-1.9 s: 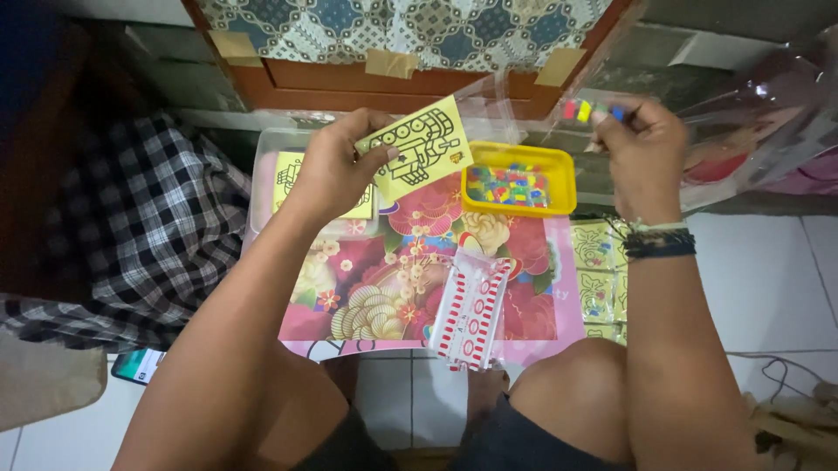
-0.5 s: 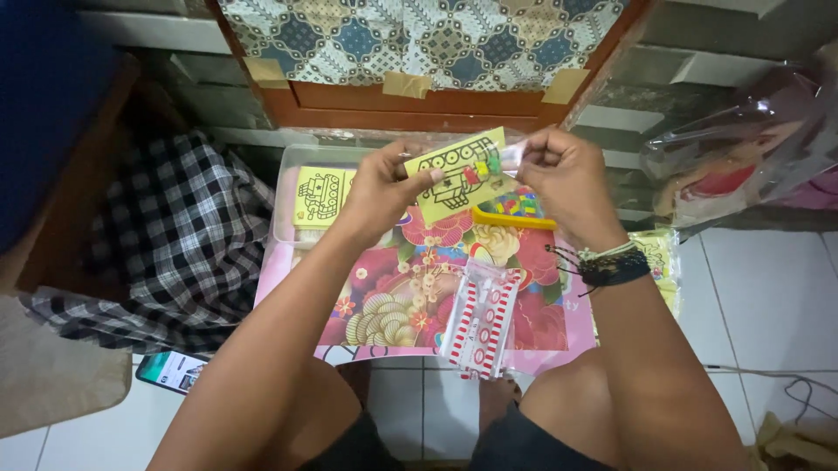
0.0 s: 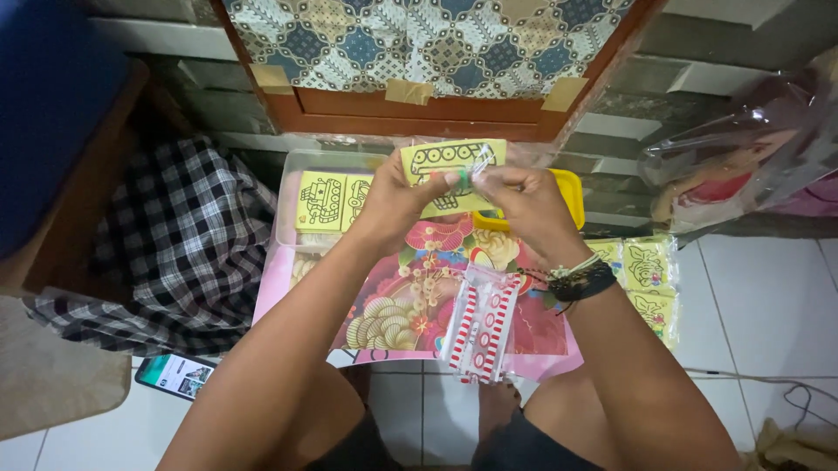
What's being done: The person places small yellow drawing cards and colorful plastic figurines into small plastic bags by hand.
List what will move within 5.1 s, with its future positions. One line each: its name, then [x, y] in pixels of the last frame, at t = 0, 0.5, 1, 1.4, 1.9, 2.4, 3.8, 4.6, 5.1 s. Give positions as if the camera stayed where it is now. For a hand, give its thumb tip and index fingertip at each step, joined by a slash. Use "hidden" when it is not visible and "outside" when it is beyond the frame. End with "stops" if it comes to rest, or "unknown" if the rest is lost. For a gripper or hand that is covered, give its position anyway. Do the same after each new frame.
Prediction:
yellow card with tank drawing: [453, 174] [454, 170] [443, 164] [429, 162] [410, 178] [391, 175] [367, 169] [360, 170] [358, 170]
clear plastic bag: [466, 171] [467, 168] [465, 162] [452, 156] [425, 172] [410, 164] [383, 164] [372, 165] [371, 164]
small packet of colorful pieces: [458, 178] [449, 194] [442, 187] [416, 180] hidden hidden hidden hidden hidden
left hand: [445, 169]/[434, 159] [451, 171]/[436, 158] [436, 157]/[425, 151] [447, 193]/[374, 107] [410, 229]/[392, 134] [399, 218]/[383, 138] [362, 202]/[355, 145] [355, 202]/[348, 145] [353, 204]/[346, 149]
right hand: [477, 182]/[472, 175] [495, 171]/[464, 174] [491, 192]/[490, 190] [488, 179]/[485, 180] [455, 189]/[453, 191] [429, 190]/[429, 185] [461, 157]/[449, 154] [434, 174]/[427, 175] [434, 179]/[428, 174]

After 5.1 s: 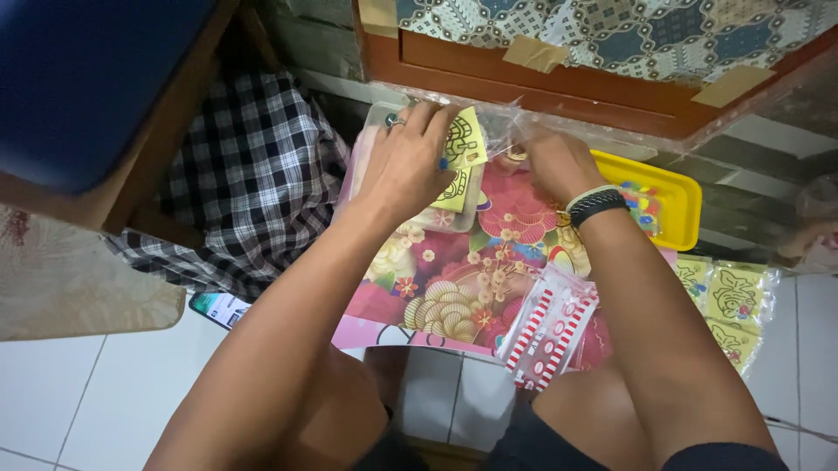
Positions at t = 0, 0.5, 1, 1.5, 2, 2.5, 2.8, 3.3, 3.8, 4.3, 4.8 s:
yellow card with tank drawing: [460, 139] [465, 142] [479, 135] [562, 169] [556, 161] [467, 123] [456, 127] [468, 135] [482, 132] [585, 173] [601, 182]
clear plastic bag: [477, 135] [482, 136] [500, 131] [580, 169] [580, 160] [490, 117] [477, 121] [489, 132] [504, 128] [594, 174] [619, 184]
thin wooden stick: hidden hidden [575, 116] [634, 190] [643, 178] hidden hidden hidden [610, 98] [603, 181] hidden
left hand: [445, 178]/[452, 112] [449, 180]/[458, 113] [465, 176]/[473, 103] [525, 205]/[573, 139] [523, 198]/[566, 128] [452, 167]/[459, 93] [441, 172]/[451, 94] [450, 177]/[466, 103] [461, 172]/[476, 97] [545, 209]/[608, 145] [594, 189]/[560, 146]
right hand: [533, 160]/[525, 152] [526, 162]/[526, 153] [600, 139]/[591, 129] [631, 211]/[627, 198] [676, 189]/[679, 189] [580, 154]/[579, 152] [530, 145]/[530, 143] [539, 142]/[535, 138] [637, 112]/[636, 109] [596, 191]/[606, 182] [636, 188]/[642, 177]

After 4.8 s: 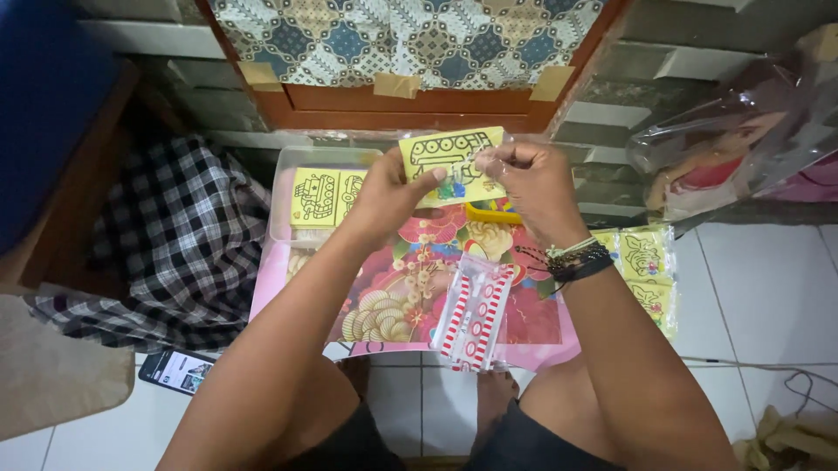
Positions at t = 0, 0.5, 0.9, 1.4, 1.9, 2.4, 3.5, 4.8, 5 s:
yellow card with tank drawing: [453, 165] [432, 147] [432, 134] [440, 196] [439, 199] [439, 195] [443, 190] [582, 202] [639, 259]
clear plastic bag: [466, 164] [453, 144] [450, 124] [445, 172] [443, 174] [445, 169] [448, 180] [582, 201] [641, 258]
small packet of colorful pieces: [452, 188] [430, 173] [432, 166] [456, 215] [456, 213] [456, 210] [460, 203] [607, 220] [662, 281]
left hand: [446, 171]/[419, 145] [422, 145]/[411, 143] [424, 137]/[409, 138] [447, 177]/[434, 145] [437, 155]/[430, 162] [430, 158]/[403, 89] [429, 178]/[438, 159] [512, 184]/[514, 168] [508, 197]/[508, 184]
right hand: [478, 164]/[480, 155] [533, 130]/[541, 111] [506, 134]/[501, 134] [485, 140]/[478, 162] [477, 148]/[474, 156] [478, 151]/[482, 146] [474, 181]/[479, 164] [624, 198]/[625, 187] [678, 264]/[680, 258]

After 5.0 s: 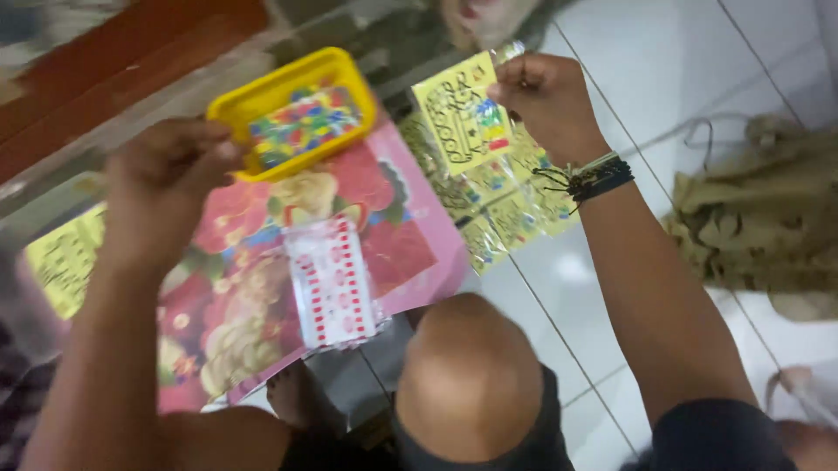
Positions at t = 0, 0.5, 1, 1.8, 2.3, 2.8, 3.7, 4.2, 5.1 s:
yellow card with tank drawing: [462, 113] [514, 230] [514, 211] [522, 208] hidden hidden hidden hidden hidden
clear plastic bag: [463, 110] [514, 229] [514, 210] [522, 207] hidden hidden hidden hidden hidden
small packet of colorful pieces: [492, 126] [527, 234] [530, 228] [534, 217] hidden hidden hidden hidden hidden
clear plastic bag: hidden hidden hidden hidden hidden [354, 278] [287, 232] [186, 275] [81, 245]
left hand: [227, 155]/[221, 135] [254, 172]/[253, 154] [308, 165]/[304, 155] [414, 164]/[422, 156] [371, 191]/[381, 174] [309, 267]/[302, 240] [332, 340]/[350, 296] [211, 306]/[174, 241] [67, 268]/[55, 269]
right hand: [496, 98]/[494, 89] [530, 219]/[529, 212] [496, 225]/[488, 215] [469, 250]/[490, 227] [481, 177]/[478, 166] [344, 237]/[338, 219] [289, 158]/[284, 159] [196, 249]/[184, 253] [108, 242]/[97, 235]

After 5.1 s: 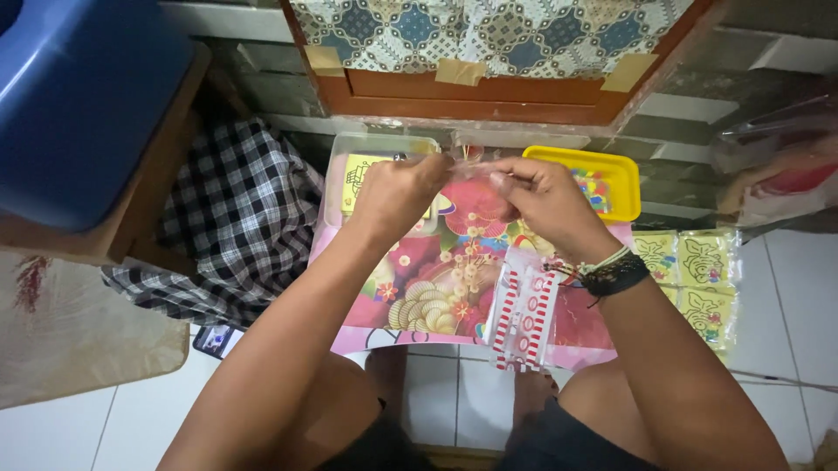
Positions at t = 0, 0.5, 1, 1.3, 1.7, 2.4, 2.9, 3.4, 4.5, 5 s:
yellow card with car drawing: [409, 183] [409, 183] [409, 183] [409, 183] [409, 183] [409, 183] [396, 184] [533, 136] [502, 182] [491, 200]
clear plastic bag: [471, 170] [486, 190] [481, 191] [472, 194] [427, 163] [347, 167] [360, 170] [427, 167] [487, 171] [493, 184]
left hand: [443, 176]/[442, 172] [467, 218]/[478, 158] [465, 216]/[491, 144] [456, 215]/[468, 195] [399, 190]/[402, 175] [317, 195]/[315, 179] [328, 193]/[327, 177] [392, 197]/[397, 174] [464, 202]/[472, 153] [487, 188]/[490, 147]
right hand: [498, 180]/[482, 171] [543, 151]/[494, 196] [500, 206]/[494, 202] [491, 206]/[486, 202] [465, 169]/[463, 163] [408, 202]/[409, 199] [410, 178]/[412, 185] [553, 151]/[561, 121] [538, 176]/[537, 161] [518, 171]/[518, 168]

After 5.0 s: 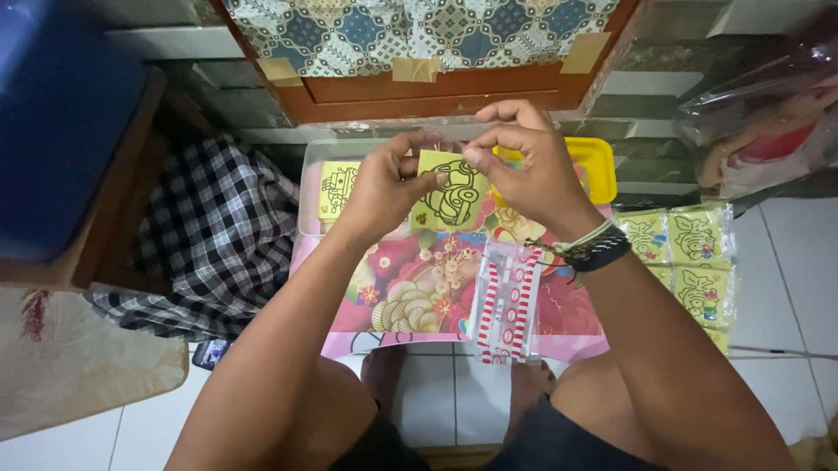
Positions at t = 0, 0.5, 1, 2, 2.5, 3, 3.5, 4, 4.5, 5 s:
yellow card with car drawing: [449, 191] [430, 215] [447, 168] [396, 131] [383, 128] [396, 119] [402, 120] [424, 138] [410, 125] [383, 115]
clear plastic bag: [449, 175] [437, 200] [462, 156] [417, 123] [403, 118] [417, 111] [426, 114] [442, 133] [425, 119] [402, 110]
small packet of colorful pieces: hidden hidden hidden hidden [543, 172] [531, 89] [488, 115] [445, 141] [415, 140] [385, 131]
left hand: [445, 180]/[444, 139] [447, 165]/[443, 127] [440, 183]/[424, 155] [378, 134]/[372, 112] [366, 130]/[358, 108] [379, 124]/[368, 102] [387, 128]/[377, 99] [411, 144]/[400, 114] [404, 131]/[389, 106] [372, 122]/[354, 96]
right hand: [470, 160]/[471, 157] [467, 198]/[465, 187] [497, 163]/[502, 157] [536, 165]/[530, 156] [547, 159]/[546, 158] [564, 90]/[558, 73] [521, 108]/[512, 95] [474, 134]/[481, 121] [468, 100]/[451, 100] [451, 133]/[457, 128]

